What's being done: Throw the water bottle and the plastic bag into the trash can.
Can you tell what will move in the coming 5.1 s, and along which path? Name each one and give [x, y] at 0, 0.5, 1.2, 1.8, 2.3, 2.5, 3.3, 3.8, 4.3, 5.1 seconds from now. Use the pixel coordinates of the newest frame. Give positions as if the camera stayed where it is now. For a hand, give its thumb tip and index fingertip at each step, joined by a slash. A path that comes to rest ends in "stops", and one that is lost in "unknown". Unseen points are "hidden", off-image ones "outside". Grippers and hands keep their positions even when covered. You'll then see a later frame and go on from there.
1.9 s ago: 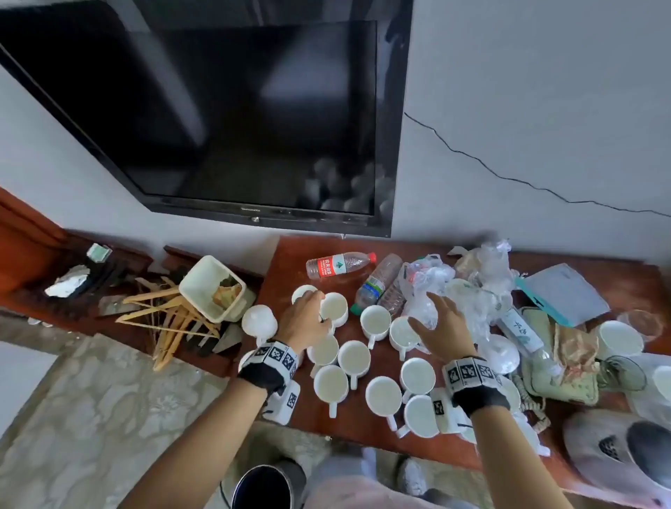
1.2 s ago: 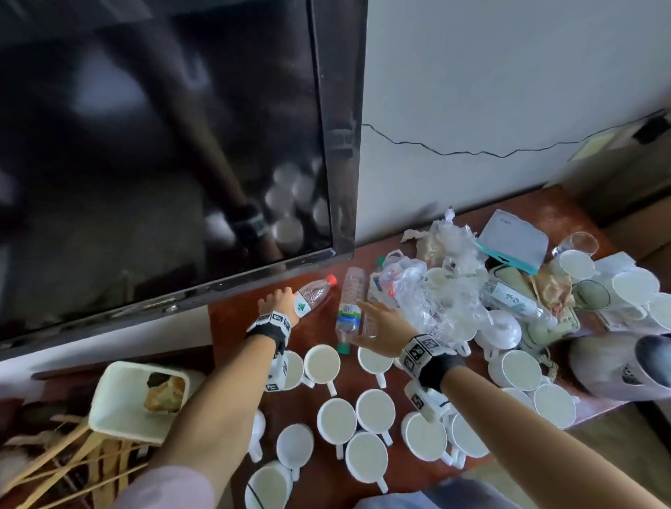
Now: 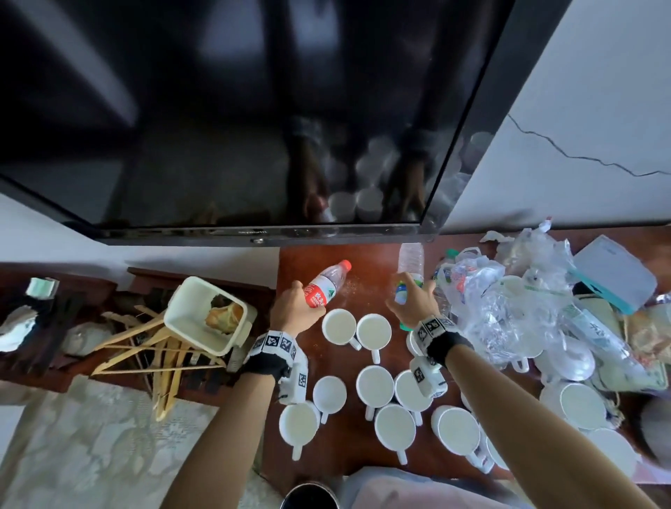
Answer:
red-label water bottle: [325, 284] [327, 391] outside outside outside outside hidden hidden hidden hidden
green-capped water bottle with blue label: [409, 276] [395, 328] outside outside hidden hidden hidden hidden hidden hidden
clear crumpled plastic bag: [511, 315] [511, 315] [511, 315] [511, 315] [511, 315] [511, 315] [511, 315] [511, 315] [511, 315] [526, 314]
left hand: [322, 309]/[303, 295] [335, 402]/[302, 387] outside outside outside outside outside [452, 474]/[429, 408] [482, 410]/[461, 346] [464, 340]/[448, 287]
right hand: [389, 303]/[395, 285] [403, 375]/[415, 330] outside outside outside outside/[337, 500] outside/[339, 483] [551, 481]/[581, 446] [507, 364]/[540, 306] [564, 328]/[548, 313]

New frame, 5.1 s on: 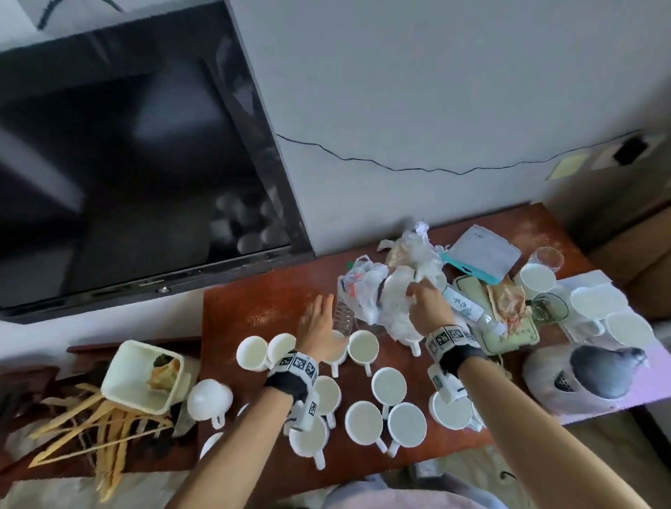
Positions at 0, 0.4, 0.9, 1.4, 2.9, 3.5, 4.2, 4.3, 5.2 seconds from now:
white plastic bag with red print: [362, 287] [370, 279] [363, 279] [359, 301] [381, 315] [397, 303] [417, 313] [406, 316] [322, 381]
clear crumpled plastic bag: [399, 302] [437, 321] [460, 336] [445, 355] [494, 340] [480, 323] [496, 305] [482, 302] [372, 323]
brown paper food wrapper: [507, 302] [507, 302] [507, 302] [507, 302] [511, 298] [508, 301] hidden hidden [357, 289]
left hand: [349, 336]/[329, 293] [380, 299]/[367, 267] [364, 300]/[341, 280] [344, 292]/[348, 289] [372, 312]/[375, 307] [390, 312]/[399, 300] [412, 325]/[410, 309] [402, 332]/[397, 311] [316, 405]/[318, 386]
right hand: [421, 306]/[409, 297] [460, 338]/[448, 324] [480, 356]/[476, 322] [449, 361]/[462, 351] [501, 343]/[510, 332] [489, 331]/[506, 304] [523, 316]/[522, 287] [510, 318]/[506, 283] [406, 339]/[384, 302]

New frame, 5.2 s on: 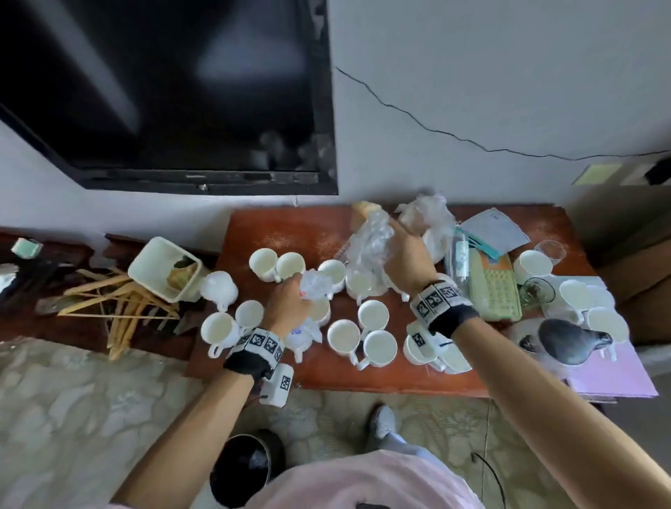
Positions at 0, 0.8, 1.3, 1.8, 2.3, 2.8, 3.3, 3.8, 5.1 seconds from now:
green-capped water bottle with blue label: [357, 240] [357, 240] [357, 240] [357, 240] [357, 240] [357, 240] [357, 240] [359, 240] [220, 277]
clear bottle with white label: [460, 259] [460, 259] [460, 259] [460, 259] [460, 259] [460, 259] [460, 259] [455, 243] [264, 262]
white plastic bag with red print: [315, 285] outside outside [237, 464] [233, 474] stops
clear crumpled plastic bag: [369, 246] [223, 487] [224, 485] [250, 464] [250, 464] hidden hidden hidden hidden
left hand: [306, 298]/[310, 286] outside outside [239, 489]/[213, 469] [189, 423]/[153, 382] [306, 283]/[293, 234] [358, 257]/[352, 234] [362, 254]/[351, 234] [228, 298]/[203, 281]
right hand: [394, 253]/[384, 221] [210, 488]/[210, 477] [224, 482]/[212, 465] [252, 444]/[247, 427] [231, 422]/[227, 383] [359, 298]/[375, 257] [434, 266]/[468, 232] [455, 264]/[468, 229] [270, 296]/[281, 262]

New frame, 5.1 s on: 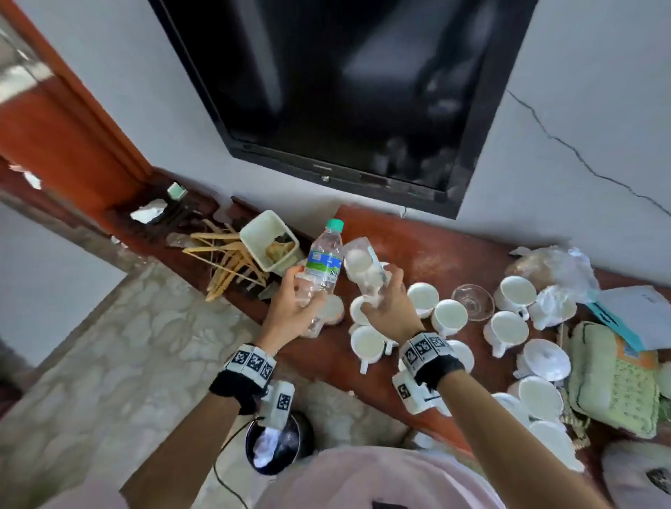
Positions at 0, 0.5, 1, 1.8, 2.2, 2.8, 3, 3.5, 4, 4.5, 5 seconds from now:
green-capped water bottle with blue label: [321, 269] [175, 382] [215, 479] [257, 432] hidden hidden hidden hidden hidden hidden hidden
clear bottle with white label: [366, 269] [230, 370] [265, 434] [270, 435] hidden hidden hidden hidden hidden hidden hidden
white translucent plastic bag: [566, 281] [566, 281] [566, 281] [566, 281] [566, 281] [566, 281] [566, 281] [566, 281] [566, 281] [564, 286] [597, 268]
left hand: [326, 293]/[309, 269] [163, 411]/[150, 394] [208, 486]/[201, 494] [260, 439]/[241, 434] [255, 396]/[242, 359] [417, 313]/[431, 256] [493, 324]/[512, 269] [548, 337]/[566, 292] [555, 316]/[592, 271] [548, 303]/[566, 287] [584, 258]/[591, 259]
right hand: [362, 303]/[382, 273] [235, 396]/[244, 363] [266, 446]/[283, 430] [294, 407]/[300, 392] [271, 389]/[280, 365] [470, 358]/[503, 327] [575, 394]/[624, 358] [613, 434]/[662, 404] [638, 419]/outside [621, 402]/[667, 378] [608, 350]/[639, 327]

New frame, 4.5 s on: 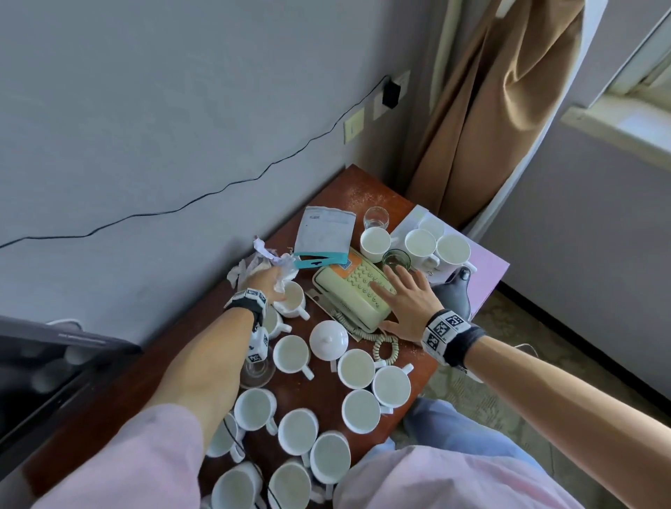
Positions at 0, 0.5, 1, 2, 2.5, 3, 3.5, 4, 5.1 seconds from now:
white translucent plastic bag: [279, 271] [271, 260] [211, 361] [200, 395] [215, 345] outside outside outside outside
plastic bag with brownish contents: [244, 272] [244, 272] [244, 272] [236, 286] [252, 304] outside outside outside outside
left hand: [286, 296]/[280, 269] [256, 268]/[259, 261] [186, 386]/[180, 348] [182, 430]/[165, 386] [195, 384]/[187, 353] outside outside outside outside
right hand: [377, 322]/[371, 279] [338, 300]/[330, 263] [270, 294]/[258, 251] [231, 281]/[237, 278] [270, 300]/[267, 295] outside outside outside outside

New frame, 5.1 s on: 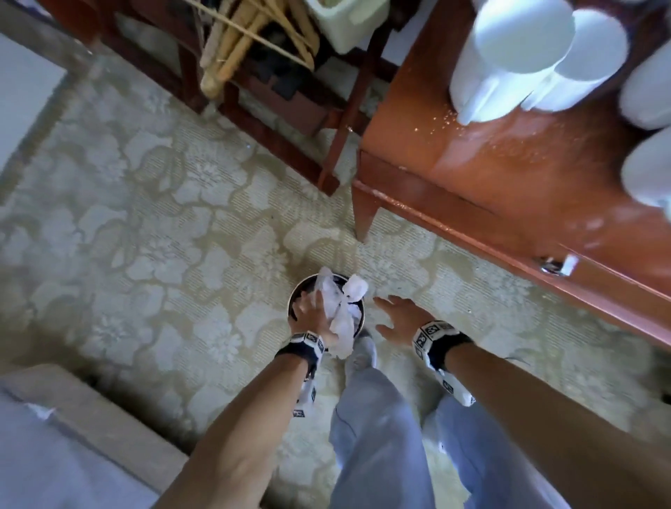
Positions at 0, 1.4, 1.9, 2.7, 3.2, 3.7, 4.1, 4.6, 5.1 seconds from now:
white translucent plastic bag: [333, 306] [400, 327] [400, 327] [400, 327] [400, 327] [400, 327] [400, 327] hidden hidden
white and teal plastic pouch: outside outside outside outside outside outside outside hidden [437, 449]

